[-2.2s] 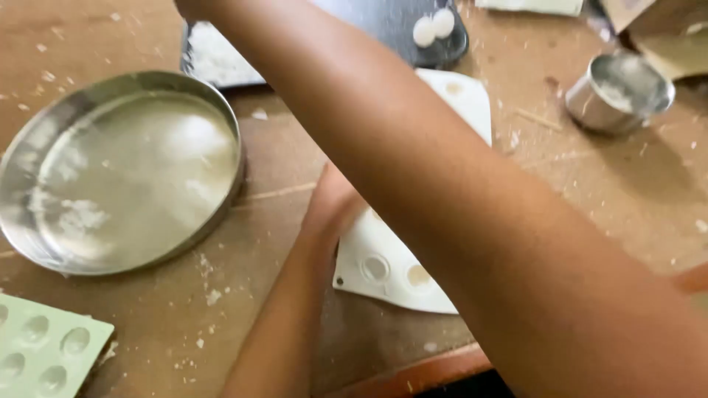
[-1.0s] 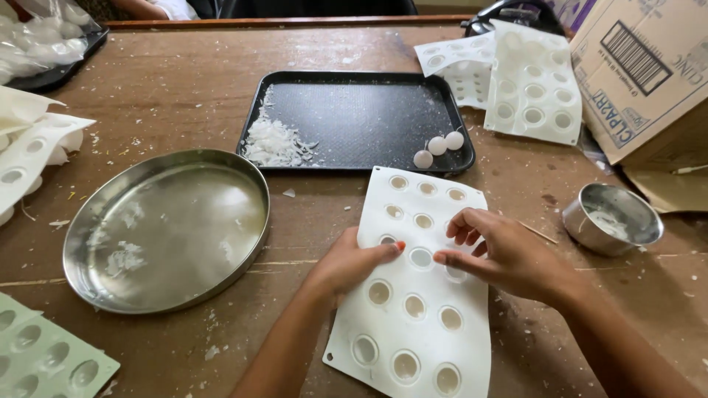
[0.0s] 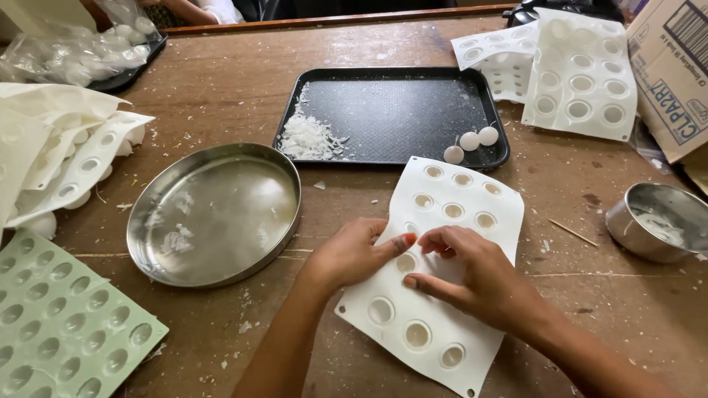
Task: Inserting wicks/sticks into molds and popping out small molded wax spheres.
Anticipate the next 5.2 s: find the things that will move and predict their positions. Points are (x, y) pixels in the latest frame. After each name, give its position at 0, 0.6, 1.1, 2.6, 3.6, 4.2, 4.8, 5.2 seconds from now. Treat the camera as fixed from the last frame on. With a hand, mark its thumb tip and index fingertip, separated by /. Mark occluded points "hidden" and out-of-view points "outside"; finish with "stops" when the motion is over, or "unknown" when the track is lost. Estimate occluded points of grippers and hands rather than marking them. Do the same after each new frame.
left hand: (415, 239)/(408, 242) (416, 245)/(404, 251) (395, 244)/(402, 248) (388, 269)/(407, 257) (382, 244)/(394, 248) (388, 234)/(387, 269) (393, 233)/(391, 267) (395, 234)/(391, 269)
right hand: (411, 286)/(419, 248) (408, 287)/(421, 242) (403, 293)/(416, 251) (417, 292)/(413, 264) (409, 293)/(401, 248) (427, 271)/(415, 253) (444, 259)/(433, 252) (434, 264)/(425, 257)

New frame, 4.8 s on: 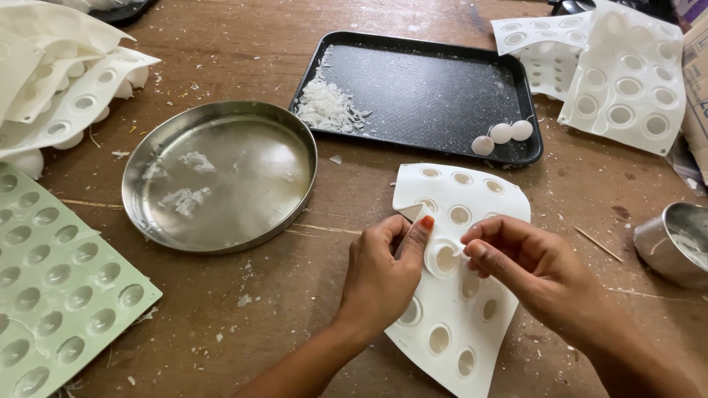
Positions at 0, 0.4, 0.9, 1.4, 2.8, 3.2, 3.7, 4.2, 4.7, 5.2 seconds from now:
left hand: (430, 221)/(421, 257) (432, 222)/(420, 259) (433, 224)/(419, 260) (439, 227)/(414, 259) (436, 223)/(415, 266) (410, 214)/(423, 247) (396, 219)/(422, 241) (404, 216)/(420, 242) (412, 212)/(412, 251) (418, 216)/(412, 252)
right hand: (480, 256)/(465, 246) (468, 260)/(456, 251) (476, 267)/(456, 261) (450, 281)/(450, 275) (473, 288)/(467, 264) (457, 281)/(457, 247) (444, 280)/(450, 257) (442, 282)/(450, 263) (470, 265)/(455, 264) (450, 277)/(455, 278)

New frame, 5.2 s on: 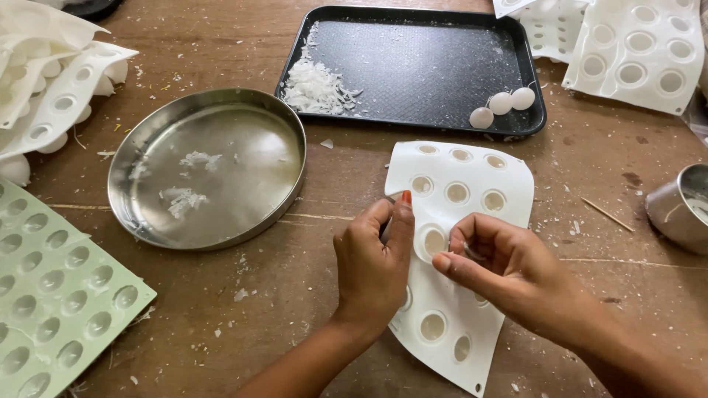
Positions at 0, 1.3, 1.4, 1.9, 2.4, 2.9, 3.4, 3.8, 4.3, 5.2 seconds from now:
left hand: (407, 201)/(404, 239) (409, 198)/(404, 241) (416, 199)/(409, 241) (432, 227)/(399, 274) (432, 228)/(412, 266) (426, 226)/(409, 264) (437, 232)/(418, 274) (443, 236)/(424, 277) (445, 241)/(426, 281) (446, 241)/(426, 282)
right hand: (444, 263)/(451, 263) (494, 214)/(472, 218) (488, 219)/(471, 224) (445, 278)/(446, 256) (382, 81)/(378, 99) (341, 93)/(337, 85) (328, 137)/(332, 137) (331, 139)/(334, 139) (328, 140)/(334, 140) (332, 135)/(328, 137)

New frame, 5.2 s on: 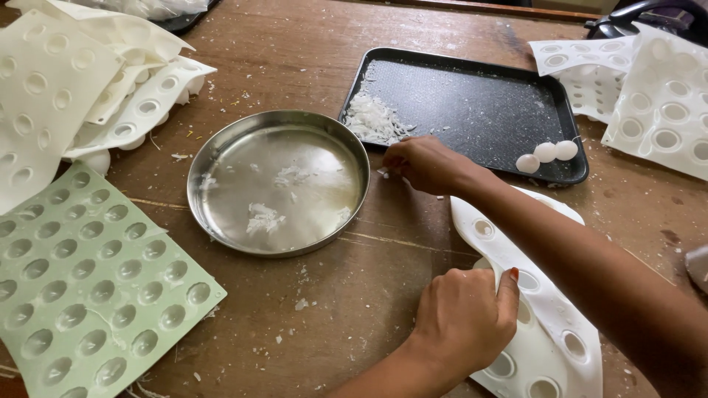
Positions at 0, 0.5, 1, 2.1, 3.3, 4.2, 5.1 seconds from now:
white silicone sphere mold: (530, 296) (530, 296) (531, 295) (532, 286) (542, 290) (520, 243) (515, 283)
left hand: (516, 275)/(490, 312) (519, 276)/(492, 316) (517, 277)/(491, 316) (521, 278)/(493, 314) (504, 280)/(481, 314) (511, 328)/(489, 350) (486, 265)/(466, 287)
right hand: (390, 166)/(384, 167) (400, 168)/(382, 174) (380, 182)/(382, 180) (404, 112)/(382, 98) (416, 137)/(416, 140) unknown

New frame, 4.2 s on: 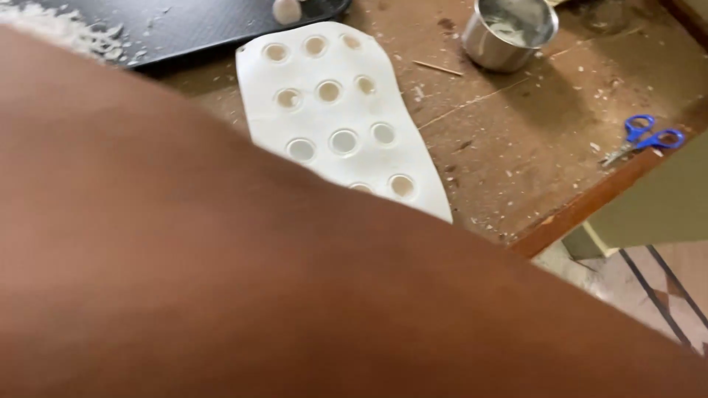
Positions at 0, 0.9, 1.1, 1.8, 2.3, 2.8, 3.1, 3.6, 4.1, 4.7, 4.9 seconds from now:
white silicone sphere mold: (343, 142) (358, 186) (356, 190) (361, 183) (358, 191) (360, 191) (360, 192) (360, 190) (361, 190) (361, 196) (360, 198)
white wax sphere: hidden (314, 240) (318, 241) (333, 238) (324, 248) (326, 248) (324, 250) (322, 249) (323, 245) (320, 244) (318, 242)
left hand: (369, 234)/(365, 262) (294, 198)/(300, 227) (296, 200)/(305, 222) (303, 197)/(321, 211) (307, 215)/(330, 217) (308, 209)/(332, 211) (302, 198)/(336, 216) (302, 198)/(337, 212) (302, 199)/(335, 224) (300, 201)/(328, 237) (293, 200)/(320, 236)

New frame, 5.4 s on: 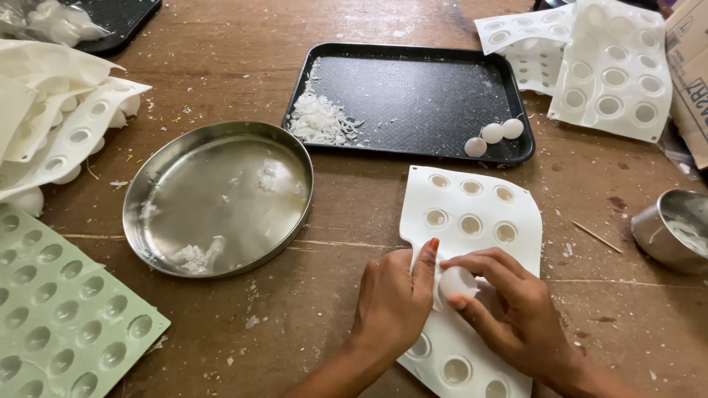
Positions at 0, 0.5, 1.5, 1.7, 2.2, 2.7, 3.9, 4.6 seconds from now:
white silicone sphere mold: (470, 276) (469, 271) (467, 267) (466, 269) (473, 230) (464, 266) (460, 266) (453, 262)
white wax sphere: (457, 285) (559, 143) (511, 139) stops
left hand: (433, 242)/(425, 283) (445, 259)/(428, 268) (427, 266)/(418, 255) (428, 265)/(416, 255) (423, 254)/(418, 239) (451, 277)/(417, 268) (456, 269)/(452, 260) (427, 269)/(412, 261)
right hand: (453, 302)/(451, 266) (553, 153)/(566, 131) (479, 375)/(461, 342) unknown

